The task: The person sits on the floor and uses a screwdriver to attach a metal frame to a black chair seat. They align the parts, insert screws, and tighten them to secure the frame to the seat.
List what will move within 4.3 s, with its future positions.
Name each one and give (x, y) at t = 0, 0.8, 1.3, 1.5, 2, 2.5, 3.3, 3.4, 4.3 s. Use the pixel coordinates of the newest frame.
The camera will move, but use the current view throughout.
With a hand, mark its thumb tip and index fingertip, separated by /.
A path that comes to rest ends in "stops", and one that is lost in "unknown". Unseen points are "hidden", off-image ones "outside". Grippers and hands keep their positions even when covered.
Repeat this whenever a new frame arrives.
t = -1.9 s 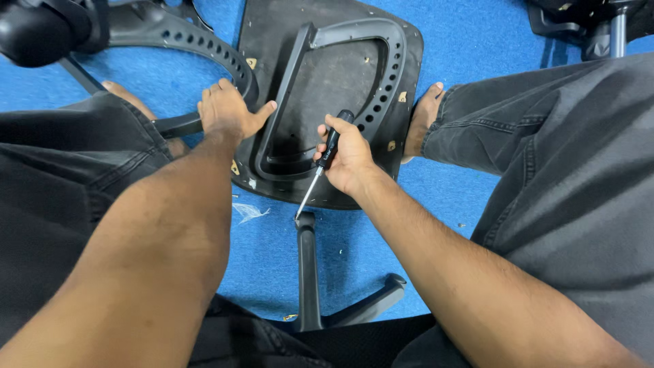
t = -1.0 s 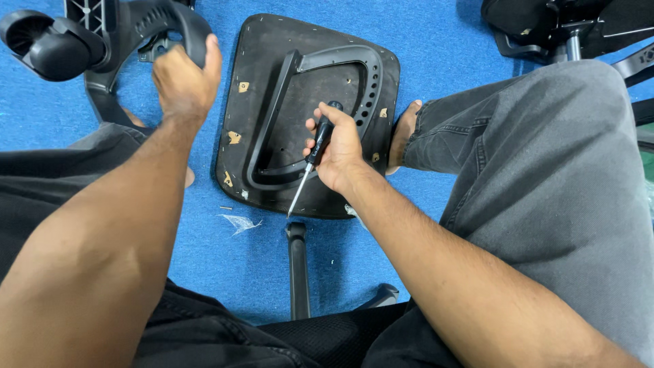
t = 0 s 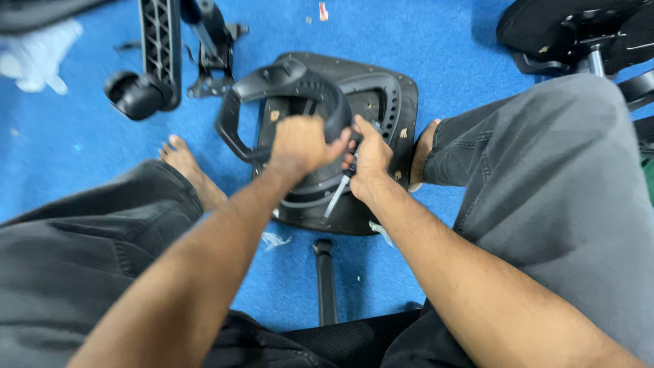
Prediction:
black plastic armrest frame: (286, 94) (341, 143) (381, 154) (365, 149) (334, 136) (301, 127) (294, 133) (299, 131) (305, 129)
black-handled screwdriver: (347, 174) (428, 222) (495, 215) (495, 218) (459, 215) (441, 185) (398, 166) (393, 168) (382, 178)
left hand: (347, 136)/(317, 135) (418, 229)/(373, 207) (319, 111)/(294, 105) (262, 127)/(203, 128) (266, 149)/(267, 142) (271, 156)/(271, 152) (272, 159)/(260, 158) stops
right hand: (358, 113)/(354, 128) (400, 173)/(416, 188) (456, 173)/(462, 181) (457, 179)/(457, 187) (422, 178)/(435, 191) (443, 143)/(438, 152) (392, 161)/(397, 150) (388, 166)/(393, 152) (374, 190)/(381, 170)

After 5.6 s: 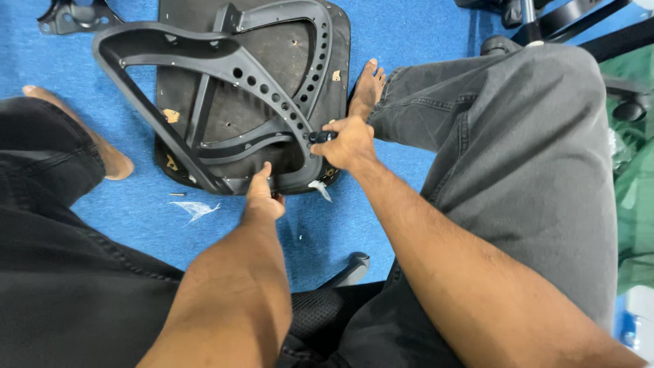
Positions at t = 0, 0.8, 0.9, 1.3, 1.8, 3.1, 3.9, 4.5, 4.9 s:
black plastic armrest frame: (225, 82) (225, 53) (220, 52) (248, 49) (251, 57) (253, 65) stops
black-handled screwdriver: (317, 137) (281, 102) (288, 88) (286, 99) (296, 106) (297, 116) (302, 120) (283, 121) (282, 124)
left hand: (265, 163)/(267, 173) (278, 142)/(250, 154) (280, 138)/(245, 150) (268, 138)/(229, 130) (266, 141)/(230, 137) (274, 149)/(232, 143) stops
right hand: (314, 151)/(327, 130) (278, 109)/(300, 94) (280, 96)/(303, 75) (295, 74)/(312, 83) (306, 96)/(300, 85) (305, 121)/(299, 101) (307, 121)/(312, 103) (279, 126)/(277, 106) (272, 115)/(288, 93)

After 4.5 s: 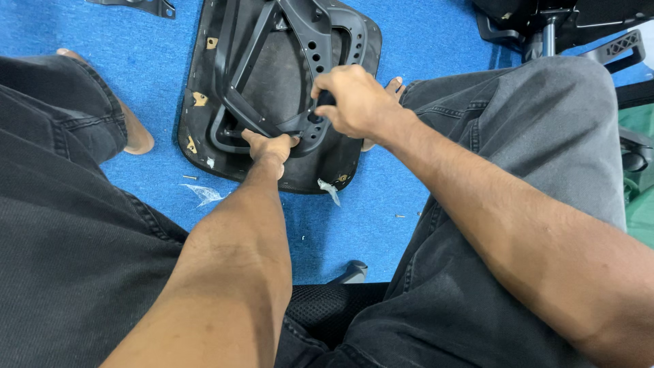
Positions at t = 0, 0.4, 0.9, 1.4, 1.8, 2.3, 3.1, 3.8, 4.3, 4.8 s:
left hand: (297, 140)/(255, 132) (296, 139)/(253, 133) (295, 140)/(253, 134) (295, 139)/(256, 134) (295, 138)/(254, 132) (296, 139)/(255, 133) (297, 139)/(259, 133) (288, 135)/(278, 133) (288, 137)/(286, 138) (291, 139)/(277, 140)
right hand: (315, 115)/(315, 96) (310, 103)/(325, 86) (317, 88)/(343, 83) (311, 99)/(323, 84) (317, 105)/(330, 83) (307, 97)/(349, 108) (311, 93)/(351, 110) (319, 103)/(307, 75) (326, 104)/(315, 82) (310, 102)/(294, 74)

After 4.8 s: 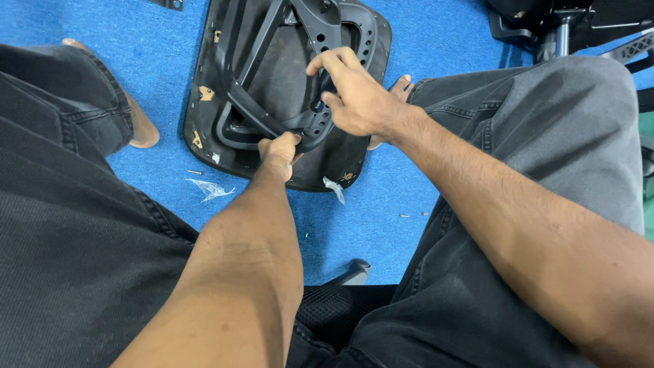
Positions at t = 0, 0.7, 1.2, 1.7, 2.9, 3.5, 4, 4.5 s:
black-handled screwdriver: (321, 100) (318, 100) (314, 99) (311, 96) (318, 92) (307, 103) (310, 107) (321, 112)
right hand: (320, 97)/(306, 69) (314, 81)/(324, 73) (308, 83)/(319, 52) (304, 91)/(294, 50) (324, 90)/(316, 57) (294, 93)/(308, 76) (295, 84)/(288, 65) (321, 82)/(345, 85)

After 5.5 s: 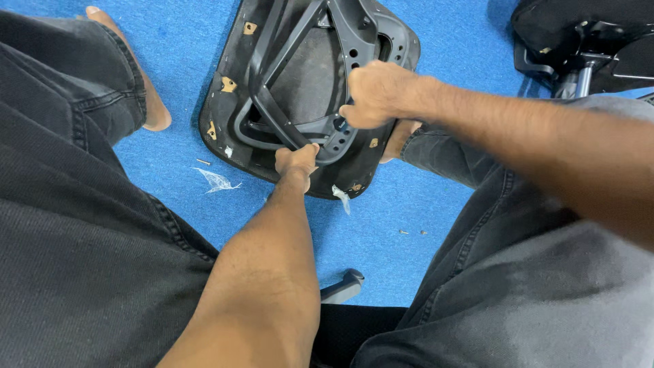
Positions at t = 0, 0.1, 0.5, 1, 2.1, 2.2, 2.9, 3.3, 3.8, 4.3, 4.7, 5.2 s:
black plastic armrest frame: (323, 61) (324, 63) (322, 64) (323, 63) (318, 62) (319, 62) (316, 61) (320, 62) (321, 61) (331, 59) (330, 53) (336, 57)
black-handled screwdriver: (342, 121) (342, 117) (340, 122) (344, 122) (336, 128) (337, 132) (330, 130) (341, 136) (370, 131) (368, 108) (346, 108) (341, 109)
left hand: (317, 146)/(300, 149) (318, 146)/(300, 149) (317, 147)/(300, 150) (314, 146)/(298, 149) (313, 146)/(302, 147) (312, 148)/(303, 147) (311, 145)/(300, 149) (314, 150)/(307, 150) (315, 148)/(309, 149) (327, 139)/(304, 155) (296, 123)/(281, 128) (304, 125)/(288, 126)
right hand: (351, 113)/(374, 104) (353, 117)/(346, 96) (353, 129)/(344, 110) (356, 128)/(342, 109) (352, 139)/(345, 123) (349, 140)/(352, 125) (345, 125)/(335, 121) (345, 143)/(344, 130) (368, 120)/(376, 133) (374, 119)/(379, 111) (353, 117)/(353, 103) (348, 116)/(348, 101)

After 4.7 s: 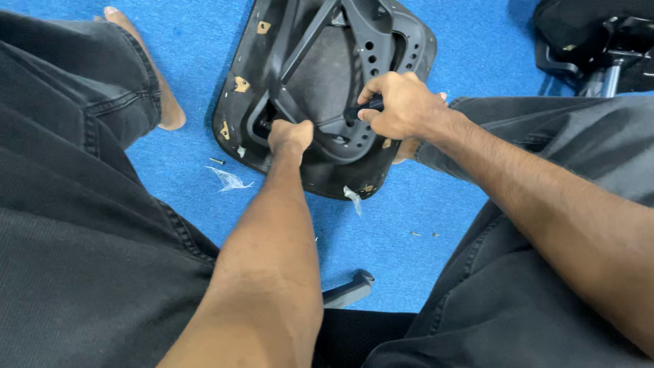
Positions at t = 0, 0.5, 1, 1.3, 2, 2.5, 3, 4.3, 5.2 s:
black plastic armrest frame: (342, 55) (348, 59) (344, 58) (345, 58) (344, 53) (343, 55) (337, 52) (338, 49) (357, 55)
black-handled screwdriver: (358, 110) (353, 111) (340, 104) (356, 110) (338, 100) (353, 98) (333, 94) (342, 95) (369, 97)
left hand: (307, 125)/(291, 130) (314, 127)/(298, 127) (313, 131)/(294, 127) (312, 131)/(296, 127) (317, 126)/(298, 128) (319, 124)/(302, 125) (316, 126)/(301, 127) (301, 110)/(294, 128) (320, 115)/(299, 110)
right hand: (365, 119)/(366, 105) (361, 118)/(361, 104) (349, 110)/(350, 93) (355, 94)/(365, 106) (345, 103)/(352, 86) (373, 107)/(364, 88) (348, 99)/(338, 84) (345, 85)/(362, 73) (370, 109)/(373, 89)

